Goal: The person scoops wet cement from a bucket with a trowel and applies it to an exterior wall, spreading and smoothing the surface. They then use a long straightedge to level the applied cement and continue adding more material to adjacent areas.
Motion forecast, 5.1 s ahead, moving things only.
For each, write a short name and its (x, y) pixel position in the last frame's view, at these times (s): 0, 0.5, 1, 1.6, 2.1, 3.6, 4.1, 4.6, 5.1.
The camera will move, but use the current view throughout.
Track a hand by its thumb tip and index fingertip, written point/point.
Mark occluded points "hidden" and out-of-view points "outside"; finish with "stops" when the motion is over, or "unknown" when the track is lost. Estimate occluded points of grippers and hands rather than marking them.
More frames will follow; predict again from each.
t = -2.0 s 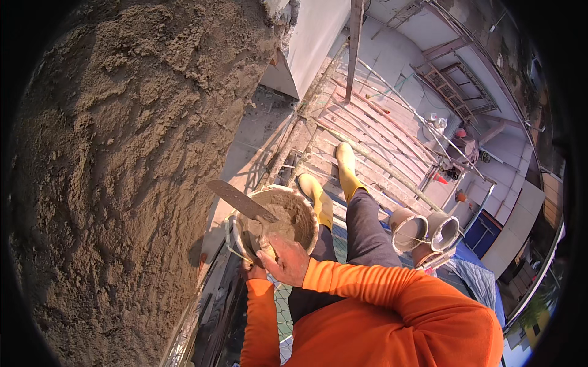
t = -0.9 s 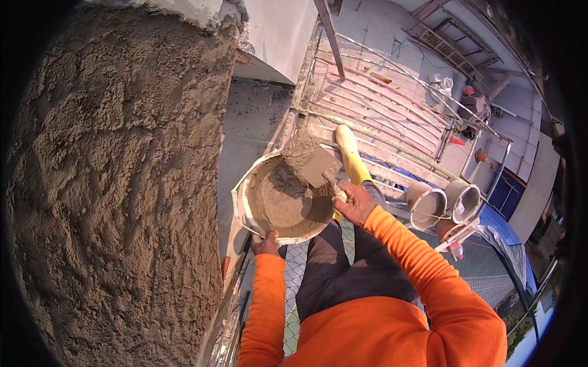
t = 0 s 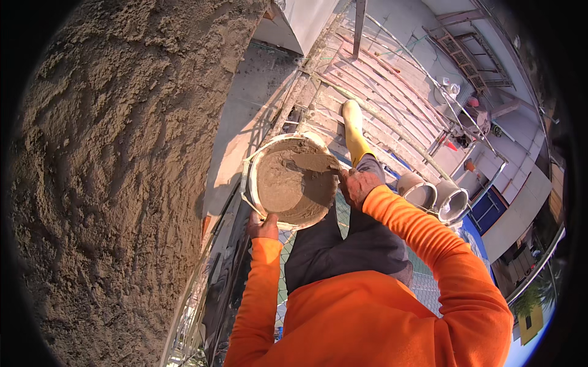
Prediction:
white cement bucket: (292, 181) (307, 162) (285, 177) (275, 195) (318, 179) (337, 223) (324, 231) (342, 222) (341, 228)
metal trowel: (323, 165) (311, 173) (333, 141) (267, 197) (332, 159) (332, 179) (328, 204) (283, 205) (343, 189)
left hand: (272, 215)/(266, 207) (280, 199)/(276, 188) (271, 213)/(264, 203) (264, 226)/(257, 218) (304, 220)/(297, 211) (357, 245)/(355, 245) (349, 251)/(347, 251) (365, 243)/(361, 243) (362, 248)/(361, 247)
right hand: (345, 185)/(342, 171) (334, 193)/(343, 188) (339, 181)/(342, 173) (295, 231)/(296, 215) (352, 156)/(353, 149) (350, 167)/(337, 162) (347, 192)/(336, 190) (284, 198)/(291, 188) (356, 176)/(344, 171)

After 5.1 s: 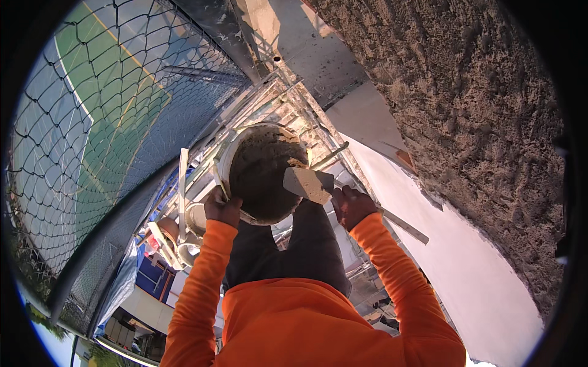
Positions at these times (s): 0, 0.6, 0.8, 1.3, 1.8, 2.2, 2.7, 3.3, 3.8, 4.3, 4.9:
white cement bucket: (264, 173) (273, 184) (258, 179) (237, 167) (280, 160) (271, 171) (211, 182) (261, 170) (265, 185) (233, 176) (289, 185)
metal trowel: (314, 186) (286, 193) (283, 187) (366, 83) (316, 161) (278, 165) (274, 136) (309, 170) (286, 178) (305, 193) (336, 183)
left hand: (236, 198)/(231, 194) (241, 205)/(239, 194) (229, 199)/(226, 191) (215, 199)/(212, 193) (244, 189)/(241, 180) (231, 200)/(226, 194) (190, 211)/(188, 204) (224, 197)/(219, 189) (226, 198)/(222, 190) (203, 199)/(198, 195) (252, 201)/(246, 197)
right hand: (336, 206)/(338, 196) (307, 219)/(313, 209) (303, 207)/(313, 202) (375, 102)/(375, 115) (341, 181)/(339, 168) (301, 192)/(308, 181) (310, 145)/(314, 156) (329, 184)/(328, 178) (303, 205)/(312, 198) (344, 217)/(343, 218) (356, 204)/(355, 192)

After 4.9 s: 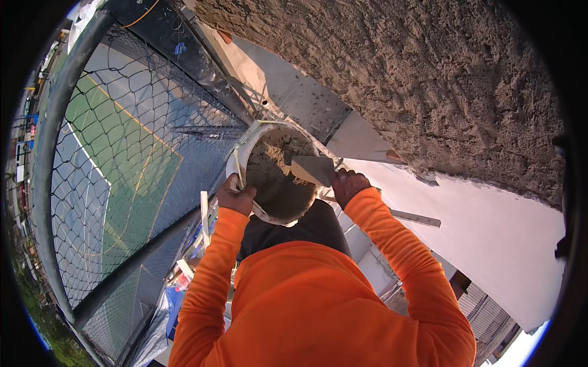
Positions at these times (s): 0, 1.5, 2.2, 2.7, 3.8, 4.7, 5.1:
white cement bucket: (277, 172) (254, 172) (281, 171) (252, 186) (253, 187) (275, 178) (274, 179)
metal trowel: (317, 172) (305, 171) (281, 187) (256, 200) (411, 120) (269, 191) (294, 193)
left hand: (253, 188)/(249, 186) (231, 194)/(227, 193) (257, 172)/(254, 160) (223, 191)/(224, 181) (221, 199)/(216, 195) (245, 183)/(245, 180) (240, 189)/(239, 179)
right hand: (338, 184)/(335, 176) (335, 174)/(332, 161) (304, 189)/(301, 180) (272, 217)/(276, 204) (413, 149)/(413, 148) (287, 214)/(293, 204) (321, 212)/(321, 198)

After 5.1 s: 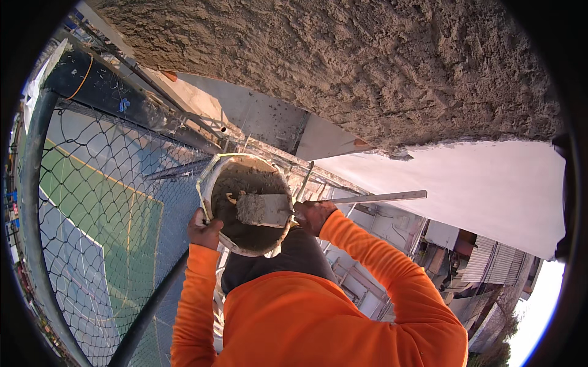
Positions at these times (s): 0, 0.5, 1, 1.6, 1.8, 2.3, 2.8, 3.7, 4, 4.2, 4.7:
white cement bucket: (247, 204) (245, 208) (258, 218) (251, 221) (246, 221) (274, 205) (296, 207) (298, 188) (275, 163) (259, 146) (268, 136)
metal trowel: (271, 211) (399, 106) (339, 112) (317, 111) (299, 163) (295, 210) (290, 204) (293, 202) (348, 202) (370, 229) (351, 125)
left hand: (218, 223)/(214, 214) (221, 227)/(215, 221) (235, 242)/(230, 237) (230, 248)/(225, 243) (227, 247)/(222, 243) (249, 225)/(245, 221) (270, 211)/(264, 209) (272, 178)/(273, 170) (250, 151)/(251, 141) (235, 133)/(233, 125) (244, 121)/(247, 111)
right hand: (302, 222)/(298, 208) (385, 134)/(387, 134) (354, 116)/(354, 110) (346, 126)/(349, 115) (327, 158)/(326, 153) (315, 216)/(311, 206) (301, 221)/(303, 216) (291, 228)/(292, 221) (328, 221)/(326, 218) (352, 212)/(349, 214) (320, 150)/(329, 150)

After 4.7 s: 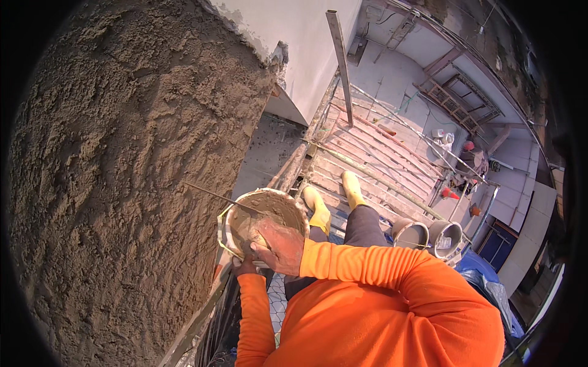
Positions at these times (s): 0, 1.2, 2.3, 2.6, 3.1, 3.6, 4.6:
white cement bucket: (265, 227) (331, 211) (273, 224) (266, 235) (296, 218) (313, 217) (267, 235)
metal trowel: (231, 204) (335, 212) (372, 117) (200, 131) (314, 204) (307, 223) (189, 184)
left hand: (250, 254)/(242, 247) (312, 235)/(304, 234) (256, 250)/(247, 241) (250, 259)/(240, 251) (275, 245)/(268, 238) (277, 238)/(271, 237) (254, 260)/(249, 255)
right hand: (262, 247)/(262, 232) (345, 210)/(347, 209) (338, 141)/(344, 139) (213, 186)/(219, 172) (339, 212)/(333, 200) (329, 238)/(327, 226) (199, 235)/(208, 223)

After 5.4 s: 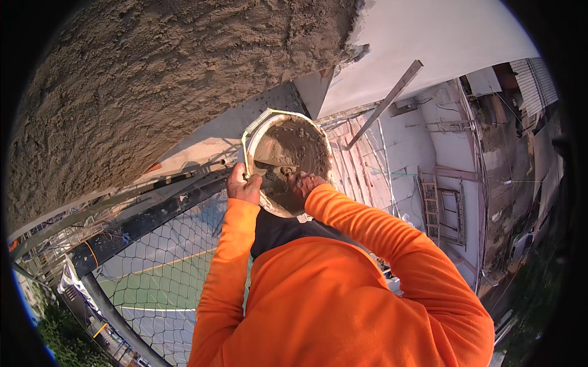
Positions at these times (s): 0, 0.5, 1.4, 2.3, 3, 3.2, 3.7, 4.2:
white cement bucket: (288, 163) (282, 179) (224, 205) (235, 192) (244, 207) (244, 202) (263, 186) (248, 228)
metal trowel: (277, 171) (289, 170) (229, 197) (262, 190) (288, 40) (321, 35) (300, 99) (282, 70)
left hand: (256, 177)/(254, 169) (249, 186)/(244, 177) (195, 221)/(190, 210) (216, 213)/(210, 205) (234, 229)/(228, 229) (234, 223)/(228, 223) (242, 216)/(237, 212) (239, 255)/(233, 253)
right hand: (299, 181)/(299, 174) (301, 183)/(309, 171) (252, 211)/(253, 198) (290, 193)/(293, 181) (321, 59)/(326, 58) (349, 58)/(353, 54) (323, 99)/(325, 93) (303, 64)/(304, 57)

